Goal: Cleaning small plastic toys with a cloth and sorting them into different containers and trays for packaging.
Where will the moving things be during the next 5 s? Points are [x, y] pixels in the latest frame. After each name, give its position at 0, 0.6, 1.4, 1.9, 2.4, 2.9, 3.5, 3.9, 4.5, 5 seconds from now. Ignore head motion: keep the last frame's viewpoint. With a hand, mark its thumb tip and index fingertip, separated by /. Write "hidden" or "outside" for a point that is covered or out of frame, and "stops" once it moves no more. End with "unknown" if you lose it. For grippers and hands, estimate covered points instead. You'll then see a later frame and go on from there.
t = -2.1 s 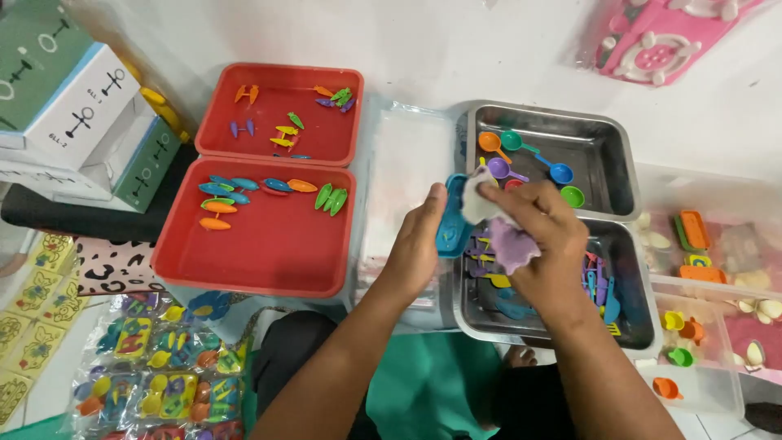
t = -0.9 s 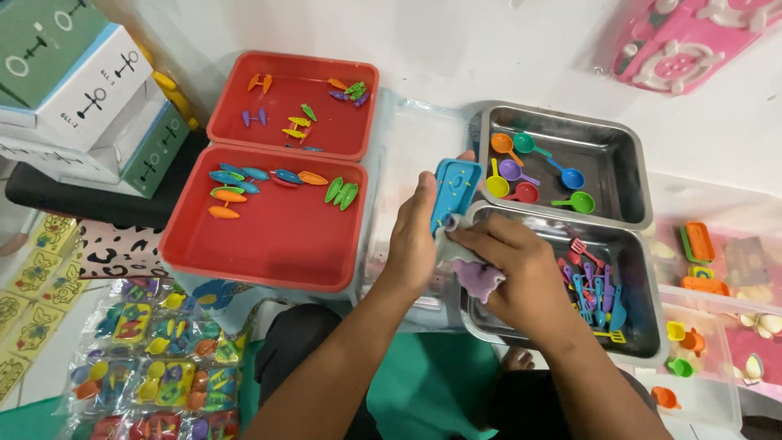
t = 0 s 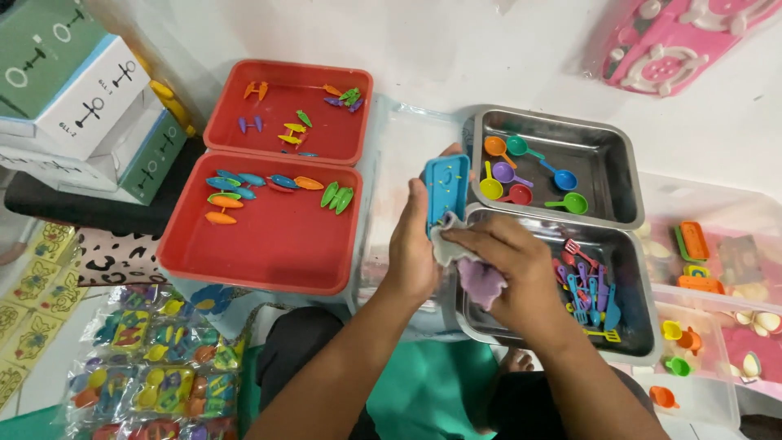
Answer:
blue toy stove with yellow burners: [446, 196] [463, 198] [476, 206] [477, 204] [475, 224] [475, 209] [472, 228] [485, 206] [475, 221] [467, 239]
gray and purple cloth: [466, 259] [485, 247] [484, 261] [483, 256] [503, 245] [486, 263] [502, 245] [489, 258] [551, 229] [492, 243]
left hand: [406, 183]/[452, 148] [435, 191]/[470, 157] [441, 193]/[486, 183] [441, 199]/[483, 189] [445, 197]/[493, 195] [443, 192]/[495, 194] [459, 201]/[495, 181] [451, 195]/[499, 215] [450, 197]/[491, 185] [450, 214]/[487, 202]
right hand: [455, 256]/[439, 235] [477, 240]/[463, 216] [470, 249]/[456, 238] [476, 240]/[462, 224] [502, 237]/[486, 220] [477, 249]/[462, 237] [501, 231]/[483, 215] [482, 237]/[472, 223] [546, 208]/[565, 200] [484, 233]/[471, 217]

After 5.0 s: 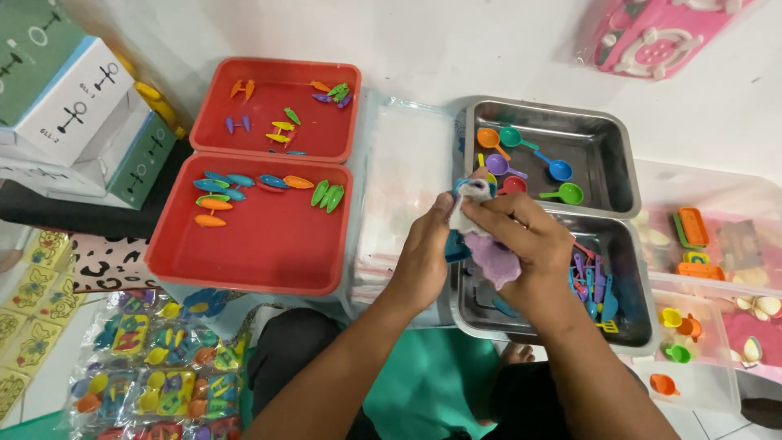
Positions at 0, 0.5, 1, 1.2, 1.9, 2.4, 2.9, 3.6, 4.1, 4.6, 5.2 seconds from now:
blue toy stove with yellow burners: [457, 232] [459, 221] [457, 209] [448, 202] [462, 197] [472, 202] [448, 197] [439, 199] [443, 198] [423, 189] [426, 190]
gray and purple cloth: [481, 236] [498, 233] [512, 225] [462, 251] [466, 253] [481, 244] [478, 248] [455, 248] [465, 248] [507, 229] [536, 210]
left hand: [439, 207]/[478, 194] [452, 223]/[453, 194] [433, 189]/[472, 178] [417, 190]/[447, 177] [409, 194]/[454, 214] [440, 199]/[479, 222] [416, 185]/[463, 181] [400, 178]/[450, 154] [407, 188]/[439, 168] [398, 173]/[423, 145] [436, 208]/[414, 162]
right hand: [474, 225]/[459, 210] [494, 222]/[478, 208] [502, 208]/[490, 202] [456, 241]/[449, 229] [461, 236]/[445, 225] [478, 222]/[460, 212] [461, 242]/[448, 219] [457, 236]/[445, 228] [466, 239]/[451, 228] [498, 233]/[493, 196] [541, 180]/[550, 178]

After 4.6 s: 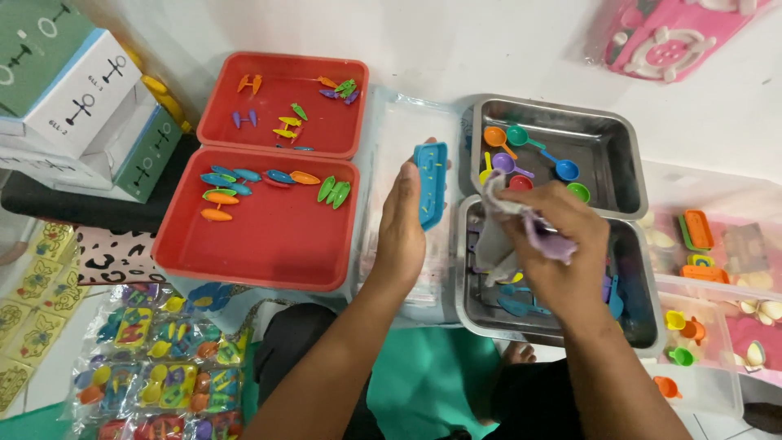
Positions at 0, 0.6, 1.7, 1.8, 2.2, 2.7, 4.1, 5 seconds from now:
blue toy stove with yellow burners: [429, 186] [431, 188] [490, 183] [500, 188] [461, 203] [442, 223] [406, 213] [406, 213]
gray and purple cloth: [513, 227] [542, 209] [517, 214] [526, 214] [520, 223] [519, 223] [496, 222] [510, 222]
left hand: [405, 169]/[430, 142] [441, 206]/[420, 159] [480, 198]/[491, 134] [490, 204]/[502, 141] [445, 178]/[465, 142] [480, 199]/[466, 187] [470, 190]/[478, 208] [499, 213]/[490, 212]
right hand: [503, 231]/[500, 194] [547, 178]/[557, 177] [503, 201]/[496, 189] [513, 196]/[508, 186] [524, 173]/[516, 186] [515, 210]/[516, 196] [512, 214]/[519, 213] [520, 220]/[514, 198]

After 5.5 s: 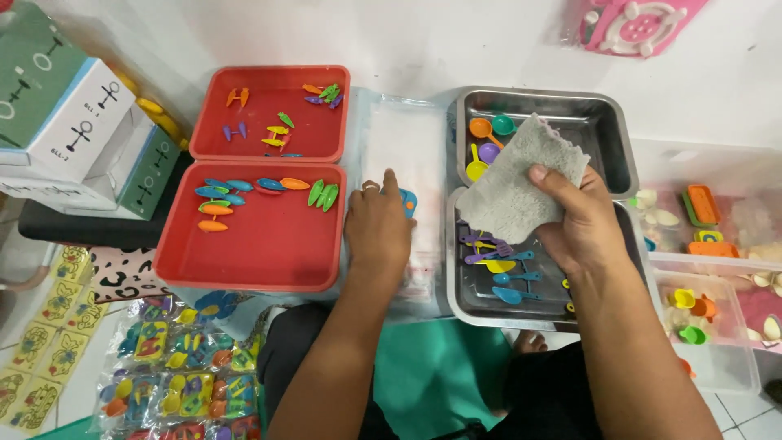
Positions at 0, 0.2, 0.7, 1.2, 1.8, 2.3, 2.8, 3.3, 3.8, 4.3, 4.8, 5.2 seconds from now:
blue toy stove with yellow burners: [407, 204] [404, 204] [414, 187] [438, 196] [434, 201] [426, 194] [425, 200] [410, 189] [424, 194] [429, 189] [432, 198] [412, 186]
gray and purple cloth: [519, 183] [520, 184] [524, 183] [473, 209] [455, 222] [440, 235] [454, 227] [436, 246] [466, 222] [459, 238] [450, 217] [514, 188]
left hand: [409, 224]/[385, 175] [401, 222]/[381, 168] [431, 195]/[423, 173] [456, 216]/[454, 176] [443, 229]/[454, 189] [396, 177]/[427, 142] [386, 178]/[428, 138] [369, 173]/[399, 134] [415, 174]/[428, 147] [413, 167]/[447, 150] [412, 169]/[445, 153] [421, 165]/[404, 149]
right hand: [534, 170]/[539, 162] [532, 171]/[538, 164] [522, 181]/[527, 165] [473, 202]/[456, 185] [453, 220]/[441, 203] [432, 237]/[420, 213] [445, 227]/[439, 212] [426, 245]/[415, 233] [465, 230]/[452, 197] [470, 250]/[455, 211] [438, 227]/[432, 194] [500, 190]/[493, 161]

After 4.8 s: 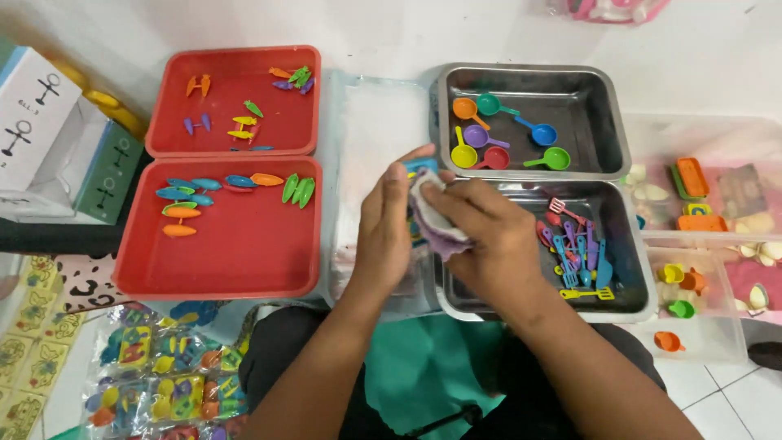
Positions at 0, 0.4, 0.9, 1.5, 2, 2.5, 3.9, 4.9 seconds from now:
blue toy stove with yellow burners: [418, 196] [397, 180] [385, 196] stops
gray and purple cloth: [437, 218] [507, 184] [478, 211] [366, 160] [350, 154] [369, 163] [414, 185] [445, 182]
yellow toy cup: [671, 273] [671, 273] [671, 273] [671, 273] [671, 273] [671, 273] [520, 215] [467, 197]
left hand: [393, 167]/[430, 146] [405, 158]/[386, 141] [478, 228]/[472, 186] [374, 153]/[353, 133] [349, 149]/[343, 136] [354, 159]/[353, 132] [382, 188]/[420, 178] [417, 197]/[448, 193]
right hand: [425, 228]/[417, 193] [490, 186]/[483, 155] [480, 195]/[482, 175] [587, 216]/[591, 205] [571, 229]/[580, 214] outside [511, 248]/[538, 188] [445, 215]/[475, 173]

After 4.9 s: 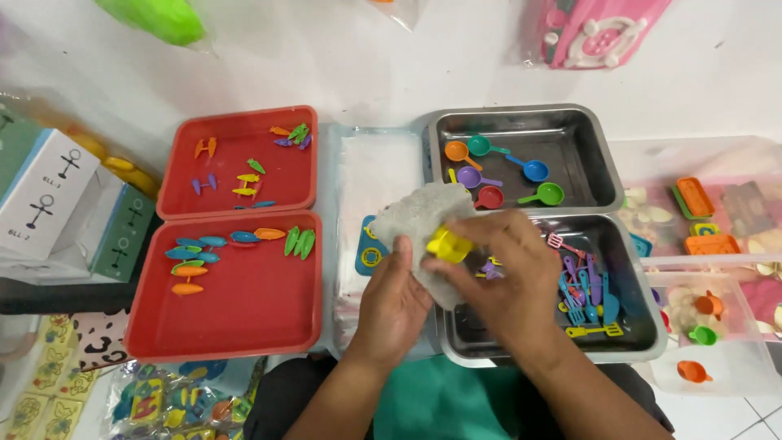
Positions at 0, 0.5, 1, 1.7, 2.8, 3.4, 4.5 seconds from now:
gray and purple cloth: [426, 232] [420, 235] [415, 253] [417, 260] [410, 253] [416, 260] [425, 266]
left hand: [401, 249]/[430, 243] [395, 258]/[419, 258] [401, 273]/[421, 267] [424, 255]/[430, 262] [420, 250]/[418, 238] [421, 252]/[415, 279] [427, 250]/[420, 251]
right hand: [428, 267]/[452, 226] [436, 263]/[451, 215] [437, 279]/[452, 218] [432, 274]/[451, 218] [442, 253]/[434, 226] [451, 240]/[444, 251] [442, 253]/[430, 231]

